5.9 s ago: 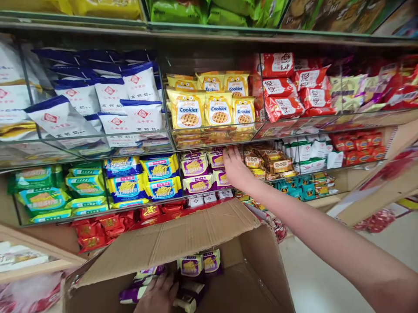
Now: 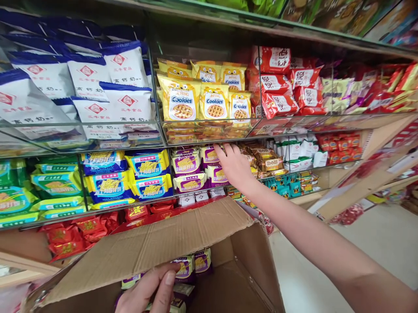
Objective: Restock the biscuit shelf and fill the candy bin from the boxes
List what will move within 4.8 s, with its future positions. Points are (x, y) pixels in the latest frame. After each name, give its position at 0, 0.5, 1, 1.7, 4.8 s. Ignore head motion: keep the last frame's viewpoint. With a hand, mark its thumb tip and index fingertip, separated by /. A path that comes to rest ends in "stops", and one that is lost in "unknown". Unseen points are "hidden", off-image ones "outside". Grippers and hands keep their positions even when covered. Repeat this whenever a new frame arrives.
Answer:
right hand: (223, 157)/(216, 145) (216, 161)/(213, 146) (215, 166)/(213, 150) (226, 178)/(220, 173) (182, 158)/(188, 154)

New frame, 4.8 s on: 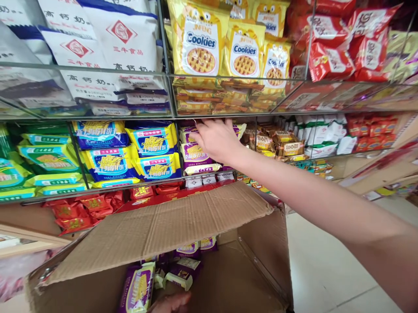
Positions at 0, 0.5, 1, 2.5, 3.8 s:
purple and cream biscuit packet: hidden hidden hidden outside (221, 259)
right hand: (191, 133)/(197, 130) (183, 131)/(190, 133) (191, 144)/(188, 144) (224, 288)/(218, 288) (263, 266)/(246, 251)

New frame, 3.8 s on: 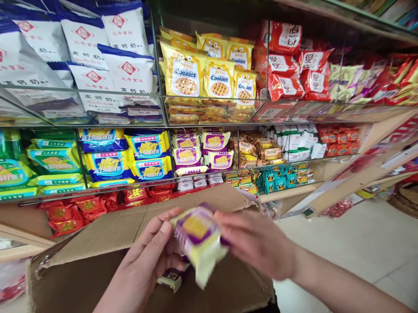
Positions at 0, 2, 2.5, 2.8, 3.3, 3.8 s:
purple and cream biscuit packet: (199, 238) (201, 134) hidden hidden hidden hidden
purple and cream biscuit packet: (130, 282) (130, 282) (143, 281) (150, 281) (204, 292) (170, 270)
right hand: (231, 241)/(218, 229) (194, 128)/(201, 128) (207, 171)/(208, 155) (235, 218)/(227, 207) (206, 243)/(207, 256) (213, 296)/(204, 279)

